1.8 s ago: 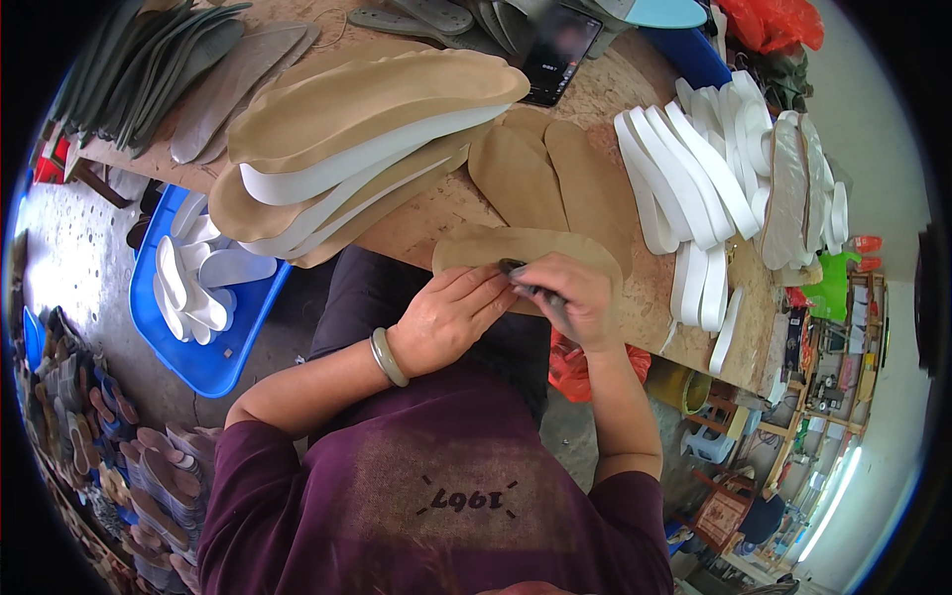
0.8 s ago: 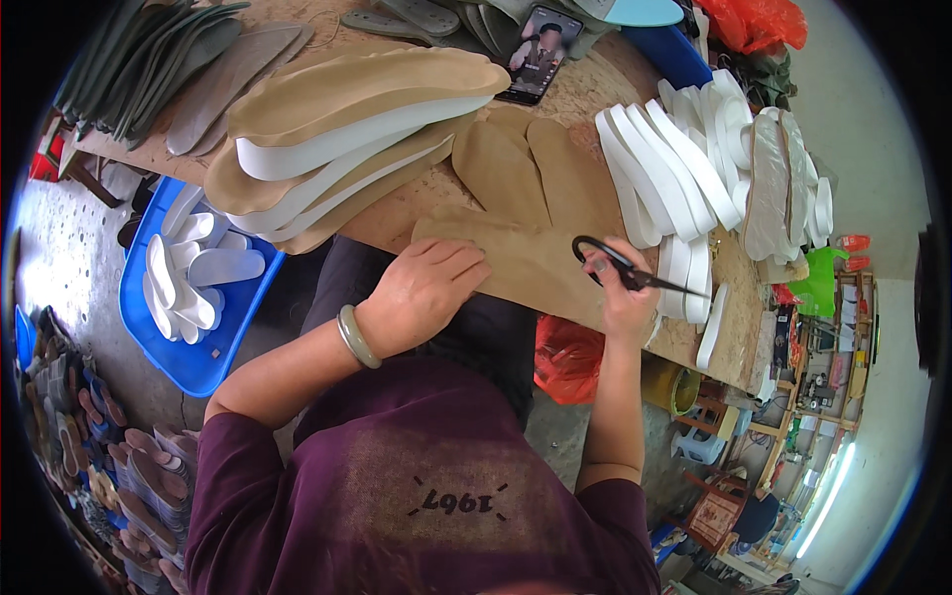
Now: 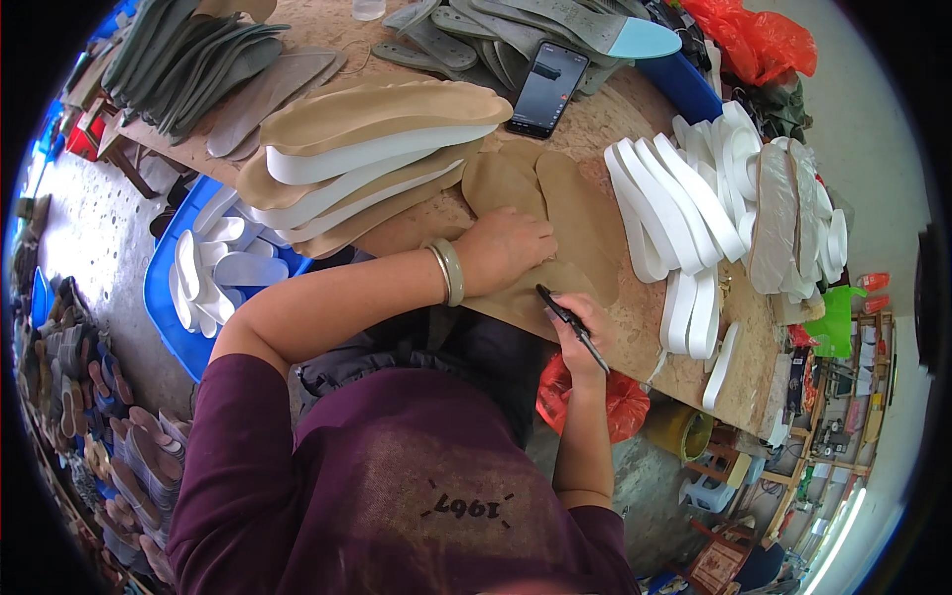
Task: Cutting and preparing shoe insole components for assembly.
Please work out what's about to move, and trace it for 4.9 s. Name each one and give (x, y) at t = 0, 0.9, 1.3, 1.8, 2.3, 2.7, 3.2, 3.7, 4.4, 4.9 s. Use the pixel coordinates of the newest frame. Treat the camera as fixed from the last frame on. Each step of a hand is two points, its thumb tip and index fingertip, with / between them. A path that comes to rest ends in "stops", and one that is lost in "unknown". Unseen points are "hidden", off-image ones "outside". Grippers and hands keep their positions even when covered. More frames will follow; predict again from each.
black-handled scissors: (571, 321) (564, 326) (568, 318) (565, 318) (562, 317) (561, 319) (558, 319) stops
tan-covered white insole: (516, 290) (507, 303) (511, 307) (508, 300) (501, 292) (503, 295) stops
left hand: (533, 263)/(538, 260) (531, 272)/(529, 263) (526, 284)/(531, 275) (523, 268)/(526, 262) (522, 257)/(518, 255) (520, 261)/(520, 248) (521, 273)/(522, 265) (517, 264)/(512, 253) (506, 260)/(502, 254) (524, 268)/(521, 252)

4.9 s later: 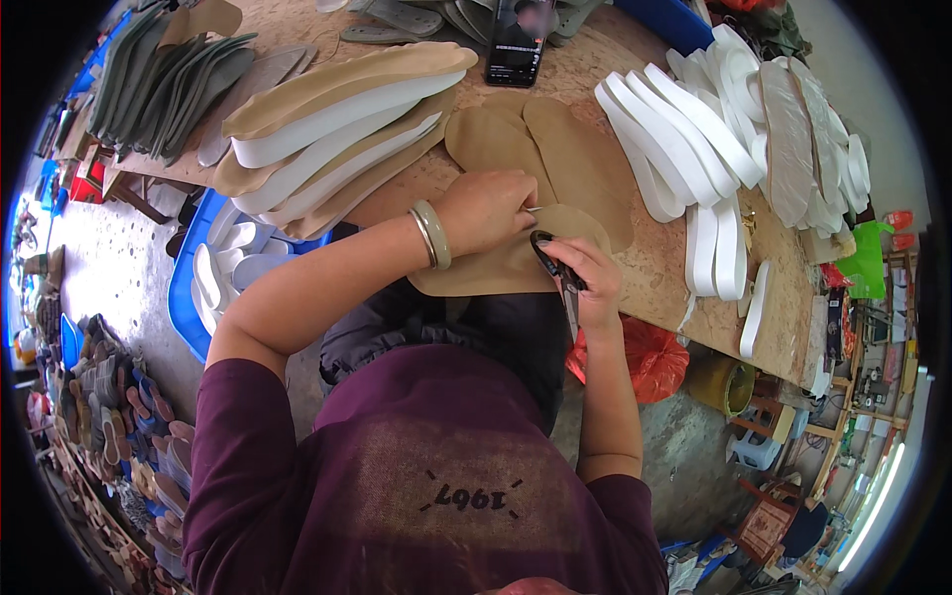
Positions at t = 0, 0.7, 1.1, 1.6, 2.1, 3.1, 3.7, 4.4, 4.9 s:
black-handled scissors: (562, 272) (561, 271) (542, 264) (635, 236) (623, 260) (602, 270) (604, 270) (600, 270) (601, 263)
tan-covered white insole: (509, 259) (507, 250) (505, 255) (515, 262) (532, 255) (518, 250) (512, 254) (510, 257) (508, 248)
left hand: (527, 220)/(522, 204) (521, 205)/(514, 204) (524, 205)/(519, 204) (531, 224)/(524, 207) (548, 220)/(539, 212) (531, 216)/(518, 211) (530, 206)/(522, 205) (523, 213)/(509, 213) (540, 316)/(555, 286)
right hand: (555, 268)/(545, 243) (554, 266)/(543, 239) (542, 259)/(518, 241) (601, 227)/(609, 210) (603, 262)/(612, 247) (588, 270)/(590, 258) (590, 269)/(593, 255) (585, 269)/(591, 257) (584, 264)/(588, 248)

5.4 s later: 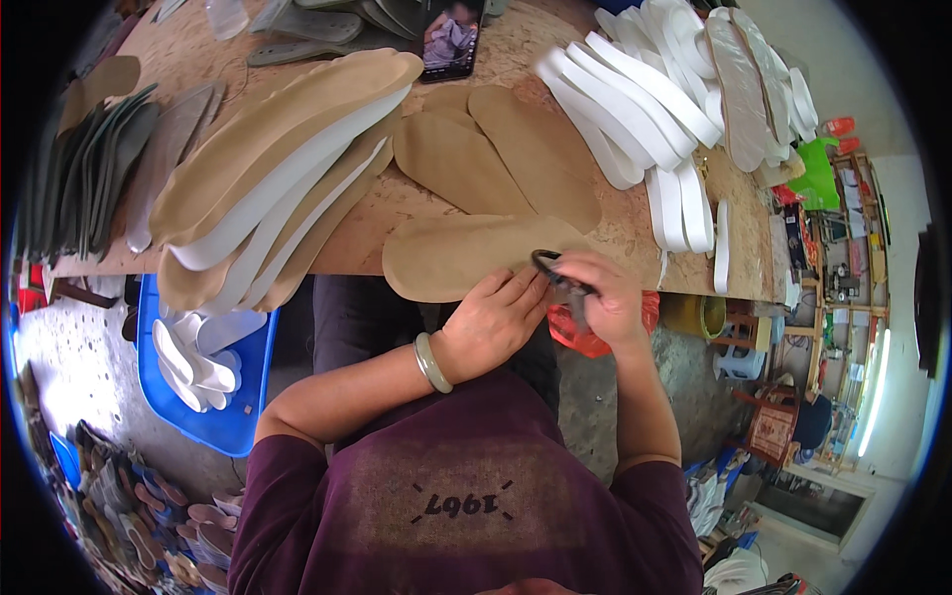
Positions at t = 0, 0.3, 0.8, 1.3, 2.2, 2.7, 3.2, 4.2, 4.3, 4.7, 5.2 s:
black-handled scissors: (567, 286) (526, 274) (557, 283) (635, 229) (543, 268) (548, 236) (534, 259) (661, 264) (661, 259) (594, 195) (538, 199)
tan-covered white insole: (491, 254) (482, 261) (485, 260) (490, 257) (484, 255) (483, 250) (487, 248) (520, 249) (521, 239) (517, 226) (506, 236)
left hand: (524, 319)/(544, 292) (517, 323)/(541, 297) (519, 319)/(545, 293) (524, 318)/(548, 289) (527, 318)/(546, 290) (528, 317)/(549, 286) (530, 315)/(549, 294) (488, 239)/(476, 231) (481, 243)/(469, 234) (547, 291)/(539, 240) (551, 309)/(543, 241)
right hand: (566, 286)/(557, 266) (536, 268)/(525, 250) (565, 278)/(564, 257) (612, 230)/(617, 219) (557, 266)/(543, 242) (539, 250)/(526, 231) (539, 266)/(520, 241) (647, 264)/(656, 247) (646, 259)/(656, 240) (584, 198)/(583, 172) (548, 197)/(535, 177)

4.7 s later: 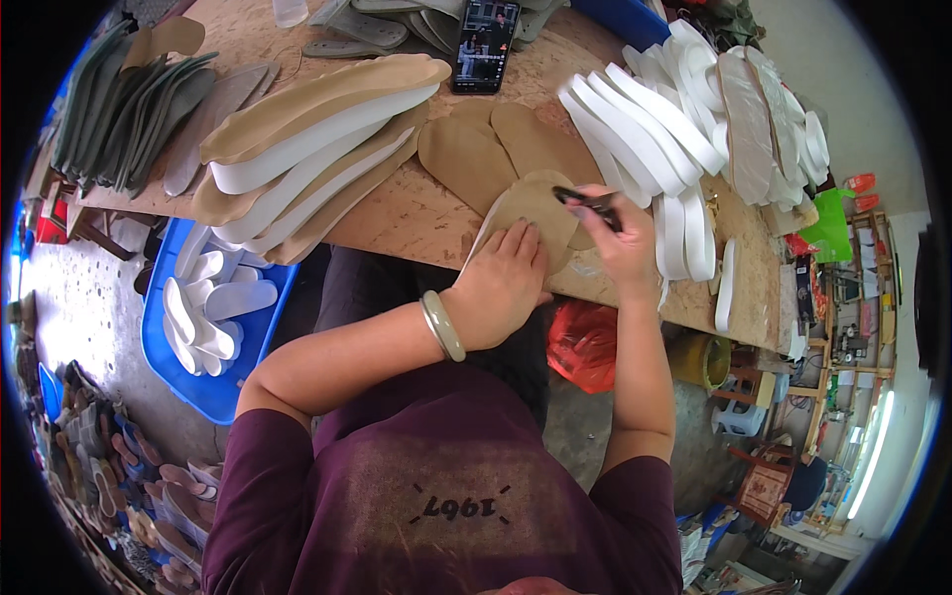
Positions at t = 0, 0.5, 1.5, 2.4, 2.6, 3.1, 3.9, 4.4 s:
black-handled scissors: (595, 207) (544, 209) (630, 181) (569, 193) (532, 204) (584, 167) (600, 152) (507, 198)
tan-covered white insole: (521, 231) (510, 240) (516, 255) (536, 256) (530, 251) stops
left hand: (543, 296)/(540, 245) (545, 315)/(544, 247) (551, 272)/(541, 224) (521, 292)/(537, 252) (513, 286)/(535, 258) stops
right hand: (585, 209)/(587, 184) (554, 209)/(543, 188) (617, 181)/(628, 173) (559, 203)/(561, 175) (528, 216)/(518, 188) (559, 166)/(570, 141) (566, 148)/(568, 144) (513, 203)/(484, 179)

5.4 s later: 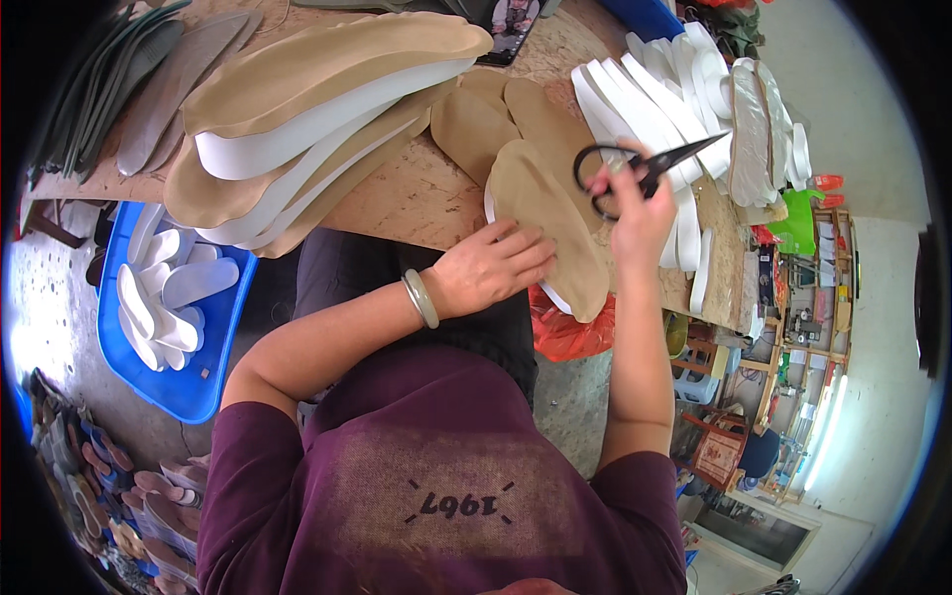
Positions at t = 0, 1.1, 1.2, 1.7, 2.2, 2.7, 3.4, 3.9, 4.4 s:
black-handled scissors: (641, 171) (557, 152) (551, 148) (590, 182) (648, 189) (621, 262) (637, 315) (664, 293) (645, 260)
tan-covered white insole: (547, 228) (551, 236) (553, 238) (554, 230) (554, 230) (547, 227) (541, 246) (548, 246) (559, 250)
left hand: (519, 273)/(546, 253) (526, 286)/(554, 267) (526, 285)/(554, 266) (527, 281)/(554, 261) (525, 283)/(553, 262) (534, 289)/(562, 273) (556, 225)/(558, 207) (546, 221)/(539, 199) (515, 358)/(554, 307)
right hand: (615, 162)/(614, 146) (558, 169)/(555, 162) (555, 166)/(553, 161) (580, 192)/(578, 174) (623, 196)/(625, 176) (604, 259)/(607, 246) (627, 306)/(634, 292) (655, 282)/(662, 267) (621, 264)/(639, 238)

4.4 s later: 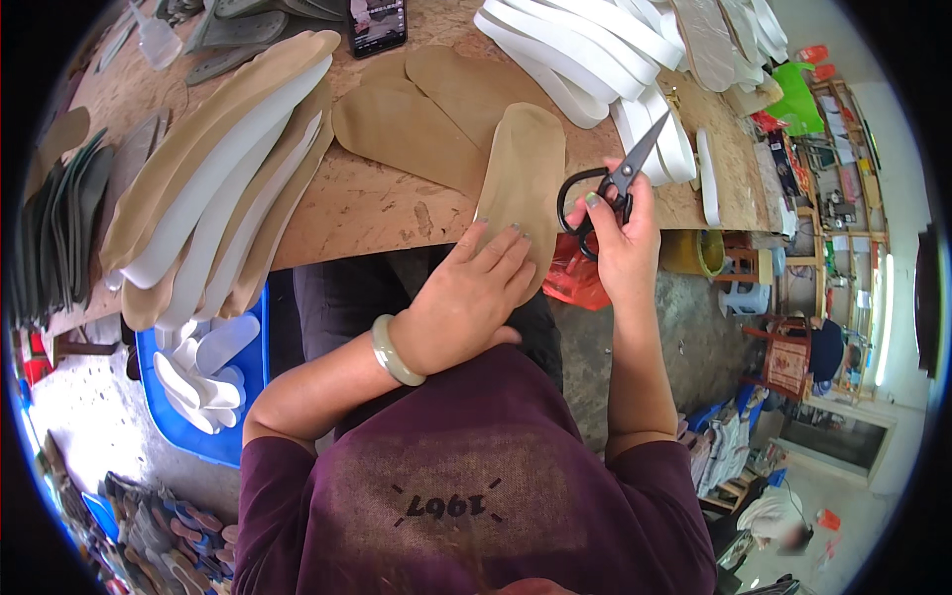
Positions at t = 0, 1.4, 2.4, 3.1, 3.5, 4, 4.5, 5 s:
black-handled scissors: (614, 183) (581, 150) (585, 94) (595, 136) (616, 163) (565, 202) (630, 148) (578, 183)
tan-covered white insole: (518, 205) (523, 202) (518, 207) (491, 201) (486, 200) (479, 214) (486, 201) (477, 210)
left hand: (509, 331)/(531, 267) (527, 294)/(541, 264) (507, 294)/(528, 265) (523, 287)/(520, 218) (521, 270)/(525, 213) (535, 277)/(545, 215) (540, 267)/(548, 202) (538, 276)/(549, 208)
right hand: (588, 197)/(600, 161) (570, 165)/(582, 128) (575, 95)/(582, 67) (578, 139)/(591, 108) (590, 162)/(608, 137) (554, 204)/(538, 189) (605, 137)/(604, 128) (559, 181)/(551, 161)

